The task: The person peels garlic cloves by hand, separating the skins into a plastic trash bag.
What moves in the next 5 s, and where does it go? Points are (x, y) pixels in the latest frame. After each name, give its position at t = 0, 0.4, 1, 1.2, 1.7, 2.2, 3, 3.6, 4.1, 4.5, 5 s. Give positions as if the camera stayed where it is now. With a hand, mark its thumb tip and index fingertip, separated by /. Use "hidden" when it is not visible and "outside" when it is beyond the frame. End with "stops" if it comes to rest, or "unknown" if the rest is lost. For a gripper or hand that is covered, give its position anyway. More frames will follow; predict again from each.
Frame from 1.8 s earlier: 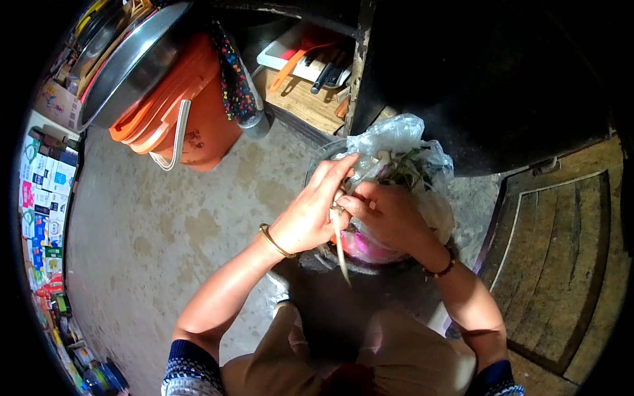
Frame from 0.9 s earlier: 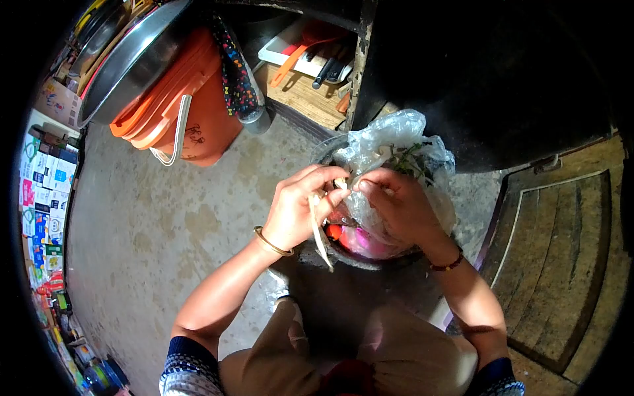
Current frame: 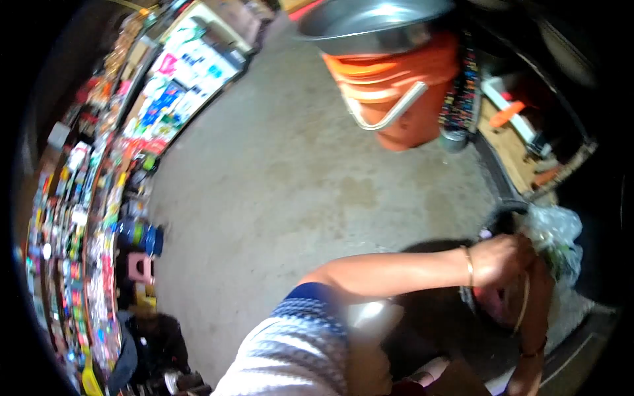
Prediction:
garlic bulb with dry stalk: (518, 260) (515, 258) (511, 254) (513, 256) (511, 255) (511, 258) (514, 250) (524, 247) (512, 257) (510, 253) (512, 250)
left hand: (518, 276)/(519, 267) (507, 263)/(513, 253) (511, 255)/(525, 247) (513, 259)/(526, 250) (519, 262)/(520, 254) (510, 254)/(526, 249) (526, 247)/(530, 245) (530, 246)/(535, 238) (525, 250)/(527, 253) (524, 250)/(526, 248) (524, 242)/(528, 235)
right hand: (510, 274)/(523, 254) (518, 278)/(524, 256) (525, 263)/(521, 263) (525, 263)/(521, 265) (523, 269)/(524, 267) (526, 261)/(521, 260) (530, 261)/(525, 261) (540, 254)/(530, 259) (525, 260)/(525, 264) (527, 262)/(527, 263) (532, 260)/(537, 258)

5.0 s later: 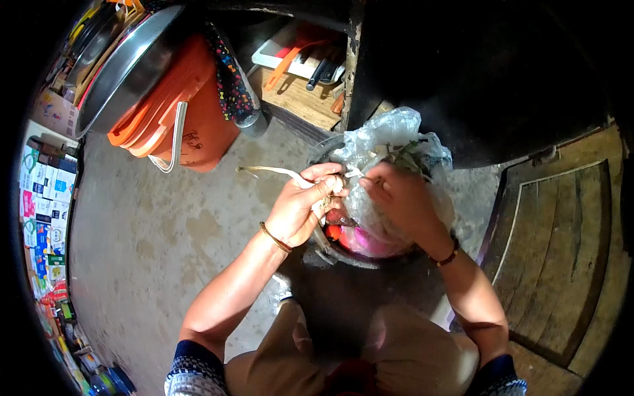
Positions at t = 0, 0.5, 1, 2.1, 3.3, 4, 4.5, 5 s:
garlic bulb with dry stalk: (327, 195) (334, 200) (333, 196) (329, 196) (332, 208) (337, 204) (340, 201) (332, 197)
peeled garlic clove: (374, 193) (374, 194) (373, 195) hidden hidden hidden (370, 196) (372, 210)
left hand: (331, 180)/(339, 168) (341, 187)/(344, 182) (335, 184)/(338, 174) (345, 195)/(345, 165) (345, 213)/(346, 169) (331, 177)/(356, 166) (343, 213)/(352, 165) (353, 201)/(353, 184)
right hand: (366, 186)/(373, 179) (364, 187)/(367, 187) (352, 193)/(353, 187) (372, 177)/(378, 182) (336, 210)/(342, 187) (338, 200)/(341, 196) (344, 192)/(346, 189) (362, 194)/(362, 211)

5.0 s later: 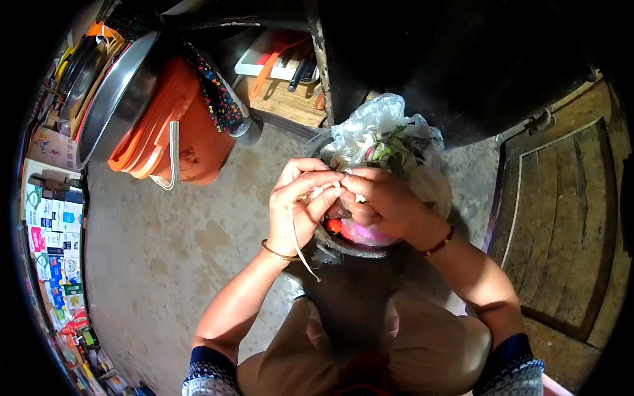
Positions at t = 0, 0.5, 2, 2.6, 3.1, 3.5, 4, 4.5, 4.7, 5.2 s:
peeled garlic clove: (361, 198) (367, 182) (369, 180) (372, 176) (363, 184) (368, 181) (375, 177) (370, 174) stops
left hand: (340, 191)/(337, 174) (328, 193)/(333, 181) (328, 190)/(334, 170) (324, 171)/(332, 163) (323, 177)/(332, 170) (322, 176)/(338, 171) (327, 182)/(332, 171) (330, 185)/(331, 174) (332, 184)/(331, 173) (336, 190)/(332, 177)
right hand: (348, 184)/(351, 200) (343, 189)/(342, 185) (346, 183)/(346, 178) (355, 181)/(356, 176) (340, 184)/(339, 180) (345, 190)/(343, 188) (352, 180)/(351, 177) (346, 179)/(347, 172) (345, 178)/(346, 176) (344, 185)/(343, 181)

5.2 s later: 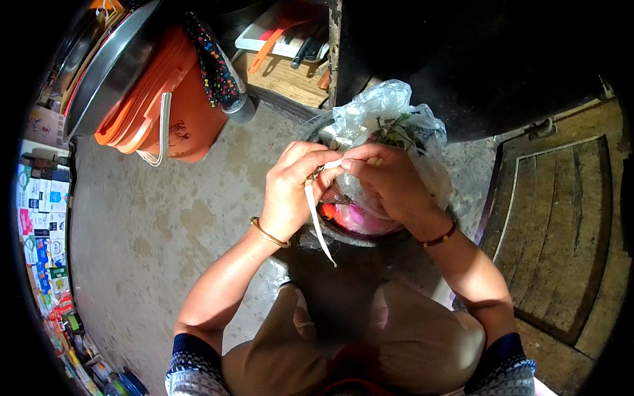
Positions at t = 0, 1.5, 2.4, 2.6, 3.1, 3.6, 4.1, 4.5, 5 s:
peeled garlic clove: (373, 161) (377, 157) (373, 170) (387, 159) (376, 161) (373, 164) (380, 158) (360, 162) hidden
left hand: (340, 173)/(336, 158) (319, 153)/(326, 148) (331, 168)/(339, 154) (337, 172)/(338, 153) (335, 170)/(335, 157) (334, 174)/(332, 165) (323, 164)/(323, 149) (328, 155)/(343, 152) (328, 167)/(334, 136)
right hand: (347, 168)/(346, 164) (354, 164)/(354, 161) (348, 173)/(350, 174) (357, 167)/(357, 167) (346, 164)/(350, 158) (346, 171)/(347, 170) (356, 165)/(355, 163) (333, 164)/(332, 165) (360, 146)/(353, 153)

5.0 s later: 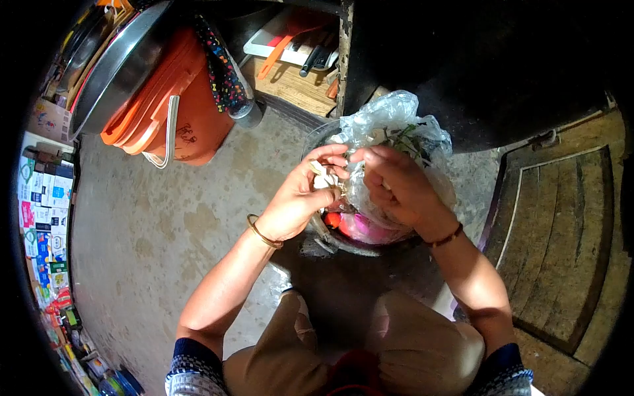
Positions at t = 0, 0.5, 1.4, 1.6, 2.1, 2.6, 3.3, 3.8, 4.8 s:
garlic bulb with dry stalk: (326, 181) (342, 185) (334, 168) (333, 171) (302, 154) (315, 177) (342, 181) (342, 184) (346, 181)
left hand: (336, 178)/(342, 147) (351, 195)/(346, 167) (318, 144)/(342, 155) (321, 149)/(339, 160) (290, 131)/(305, 137) (312, 145)/(324, 150) (344, 173)/(348, 169) (347, 177)/(353, 171) (348, 185)/(349, 168)
right hand: (368, 158)/(361, 164) (349, 176)/(347, 186) (354, 177)/(360, 181) (353, 171)/(358, 184) (377, 159)/(374, 170) (391, 164)/(396, 148) (365, 180)/(365, 173) (361, 181)/(364, 183) (360, 176)/(362, 179)

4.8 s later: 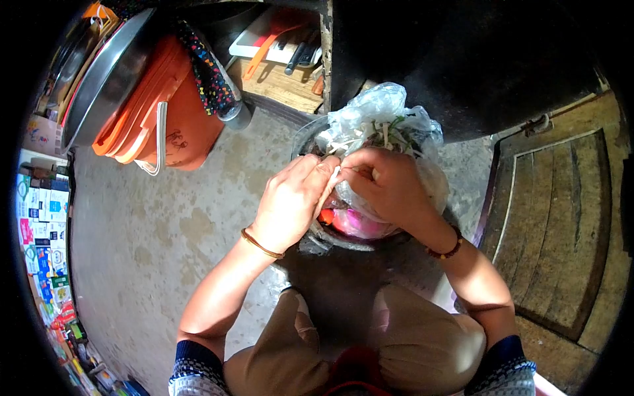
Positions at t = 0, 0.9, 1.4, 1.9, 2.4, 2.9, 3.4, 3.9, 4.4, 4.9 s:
garlic bulb with dry stalk: (334, 176) (323, 175) (327, 175) (325, 176) (324, 168) (330, 172) (334, 175) (326, 176) (326, 170) (314, 168)
peeled garlic clove: (375, 174) (386, 165) (380, 171) (374, 176) hidden hidden hidden hidden (378, 168) (393, 167)
left hand: (336, 180)/(336, 164) (330, 168)/(334, 161) (329, 171)/(331, 164) (333, 176)/(337, 165) (330, 172)/(325, 157) (339, 178)/(335, 165) (336, 179)/(336, 167) (334, 179)/(336, 171) (323, 164)/(332, 156) (327, 167)/(328, 154)
right hand: (347, 171)/(350, 173) (361, 163)/(366, 166) (347, 174)/(350, 175) (346, 180)/(354, 179) (346, 166)/(351, 165) (350, 173)/(352, 167) (346, 178)/(348, 173) (356, 175)/(360, 171) (352, 162)/(354, 163) (360, 158)/(363, 141)

